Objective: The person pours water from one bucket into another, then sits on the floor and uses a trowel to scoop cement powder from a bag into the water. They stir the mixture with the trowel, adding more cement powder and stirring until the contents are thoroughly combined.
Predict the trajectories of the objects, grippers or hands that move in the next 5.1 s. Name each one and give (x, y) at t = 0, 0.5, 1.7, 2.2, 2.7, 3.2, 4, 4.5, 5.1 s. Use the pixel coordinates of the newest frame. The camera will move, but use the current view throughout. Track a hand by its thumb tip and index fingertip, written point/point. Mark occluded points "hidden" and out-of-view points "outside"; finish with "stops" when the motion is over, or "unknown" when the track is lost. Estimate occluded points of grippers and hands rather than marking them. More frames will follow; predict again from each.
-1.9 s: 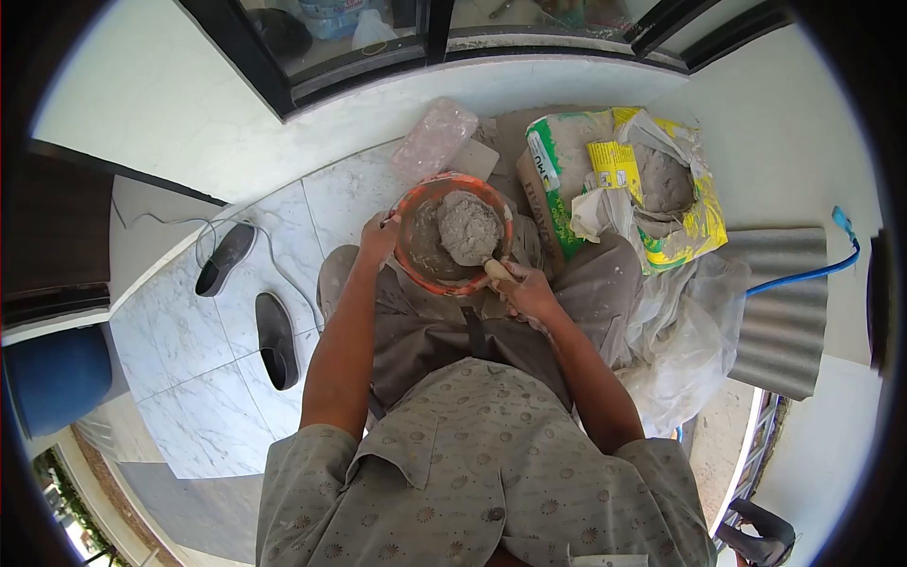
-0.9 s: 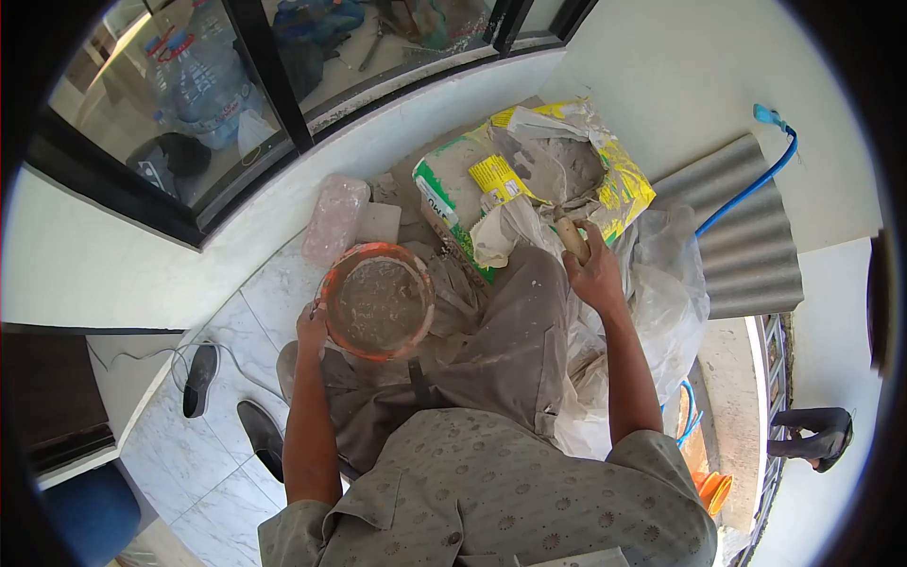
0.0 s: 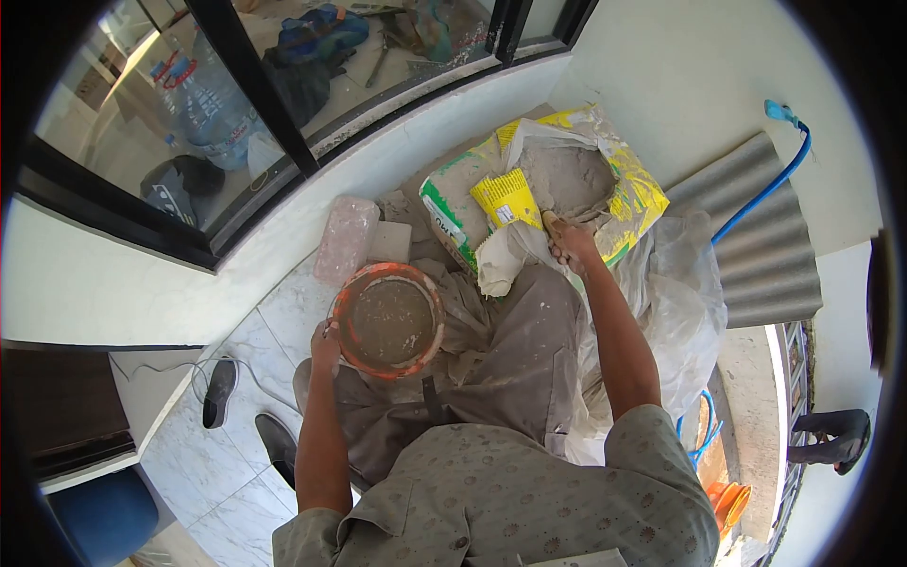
trowel with wooden handle: (554, 221) (564, 200) (407, 341) (402, 343) (401, 344) (419, 310) (590, 200) (554, 227) (571, 197)
right hand: (553, 219)/(549, 225) (579, 220)/(571, 224) (438, 364)/(438, 356) (427, 362)/(433, 347) (431, 367)/(432, 341) (455, 352)/(457, 322) (588, 216)/(594, 207) (557, 230)/(551, 231) (590, 222)/(583, 216)

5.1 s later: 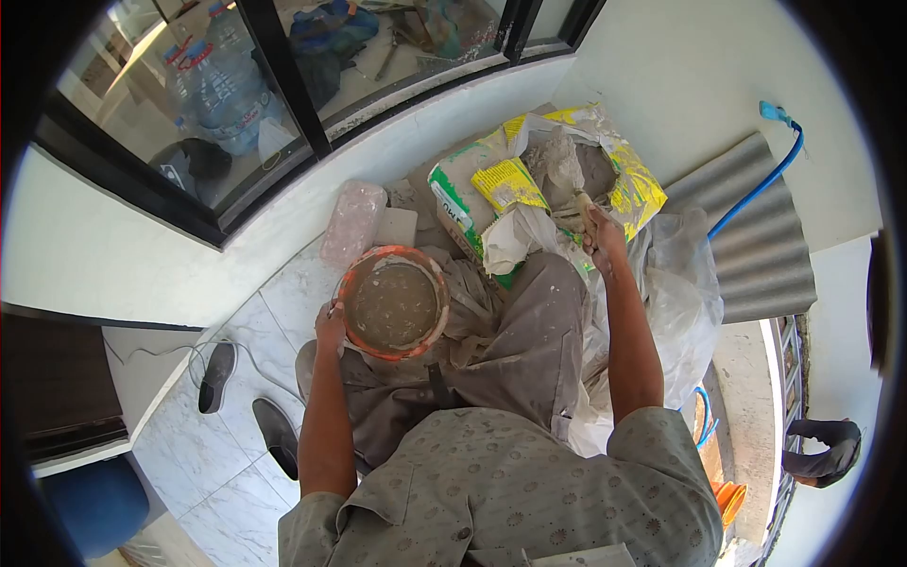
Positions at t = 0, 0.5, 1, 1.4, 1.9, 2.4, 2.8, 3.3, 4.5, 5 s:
trowel with wooden handle: (574, 184) (523, 217) (412, 315) (411, 318) (421, 302) (582, 181) (590, 194) (573, 198) (617, 162) (614, 143)
right hand: (592, 207)/(585, 203) (560, 259)/(554, 245) (435, 339)/(441, 324) (432, 346)/(436, 330) (449, 343)/(449, 320) (599, 212)/(604, 193) (589, 222)/(591, 213) (569, 211)/(576, 209) (638, 189)/(631, 187) (648, 183)/(641, 172)

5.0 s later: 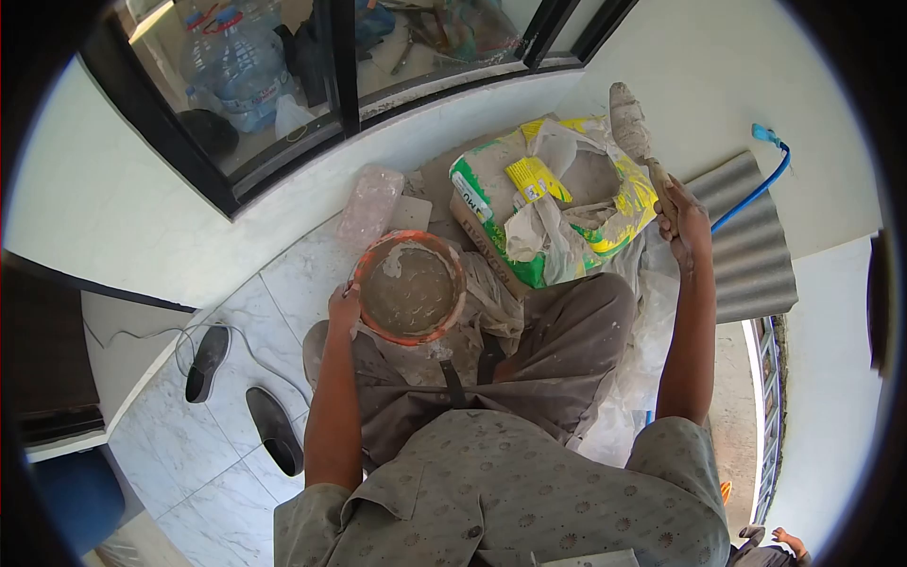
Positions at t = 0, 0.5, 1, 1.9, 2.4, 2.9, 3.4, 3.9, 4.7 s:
trowel with wooden handle: (642, 149) (441, 293) (437, 297) (566, 191) (596, 196) (570, 218) (616, 187) (570, 201) (436, 296)
right hand: (671, 184)/(662, 176) (479, 313)/(478, 302) (464, 323)/(465, 305) (588, 232)/(596, 216) (593, 217)/(596, 210) (574, 216)/(568, 221) (632, 204)/(625, 207) (611, 235)/(600, 227) (462, 324)/(465, 306)

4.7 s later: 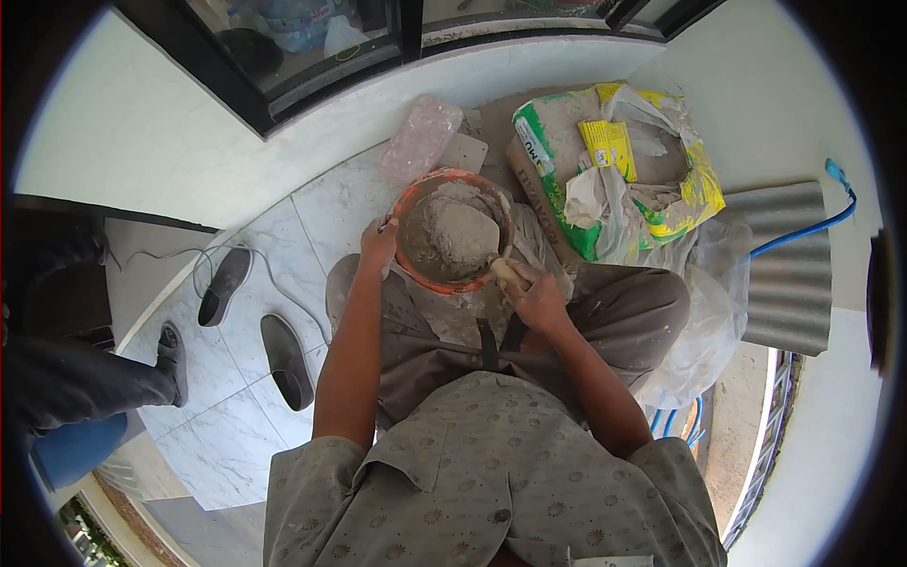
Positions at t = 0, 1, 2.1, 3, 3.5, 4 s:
trowel with wooden handle: (482, 248) (501, 222) (464, 222) (466, 224) (476, 178) (462, 218)
right hand: (506, 285)/(512, 265) (532, 251)/(526, 227) (457, 214)/(464, 214) (465, 213)/(468, 218) (466, 162)/(474, 169) (456, 196)/(462, 201)

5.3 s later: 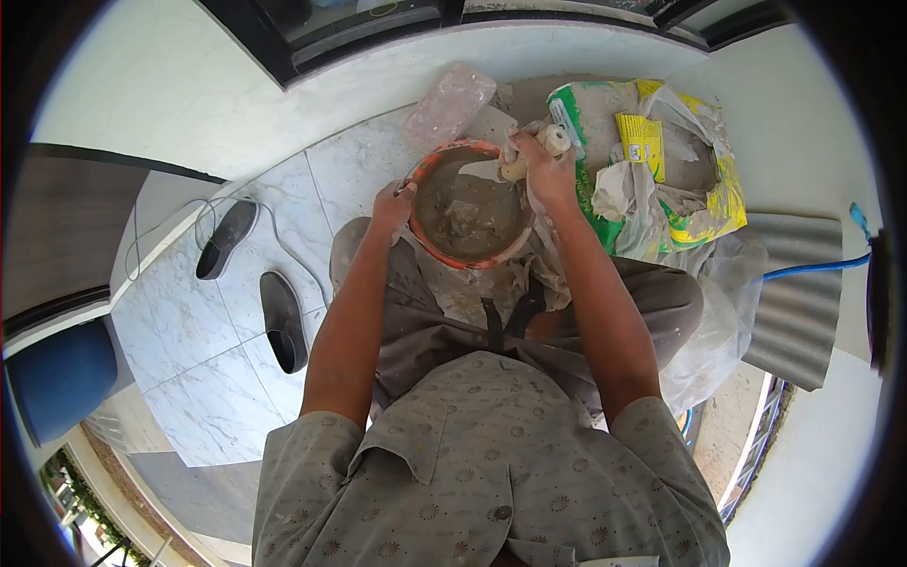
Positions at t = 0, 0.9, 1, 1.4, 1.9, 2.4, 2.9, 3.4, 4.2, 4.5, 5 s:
trowel with wooden handle: (507, 166) (509, 187) (514, 165) (495, 194) (508, 162) (486, 207) (487, 151) (497, 199) (502, 195) (514, 179) (491, 188)
right hand: (511, 129)/(517, 142) (520, 152)/(524, 159) (531, 132)/(537, 139) (509, 172)/(512, 178) (521, 134)/(525, 149) (489, 192)/(496, 202) (480, 151)/(491, 159) (495, 183)/(503, 194) (503, 175)/(504, 183) (528, 141)/(528, 150) (492, 182)/(490, 189)

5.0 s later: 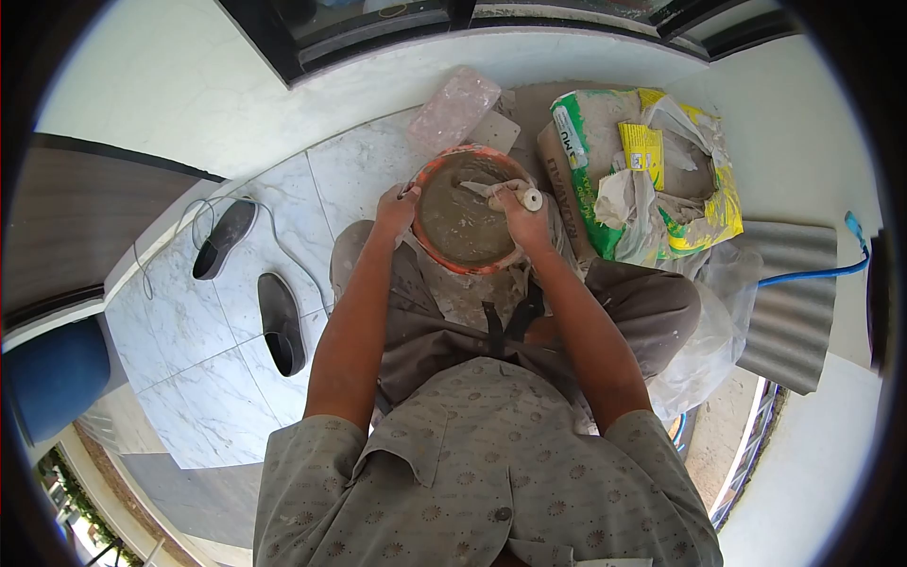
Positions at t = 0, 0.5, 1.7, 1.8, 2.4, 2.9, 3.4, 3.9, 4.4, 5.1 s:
trowel with wooden handle: (496, 194) (522, 188) (522, 159) (494, 157) (499, 238) (493, 183) (504, 217) (491, 184) (498, 217) (493, 216)
left hand: (417, 189)/(417, 187) (417, 187)/(416, 186) (404, 205)/(404, 200) (403, 207)/(403, 201) (402, 204)/(401, 199) (409, 213)/(417, 223) stops
right hand: (497, 188)/(495, 195) (521, 153)/(522, 167) (517, 148)/(525, 155) (491, 150)/(497, 155) (504, 252)/(507, 246) (490, 194)/(492, 186) (504, 217)/(508, 211) (488, 192)/(491, 185) (498, 212)/(504, 211) (491, 217)/(494, 216)

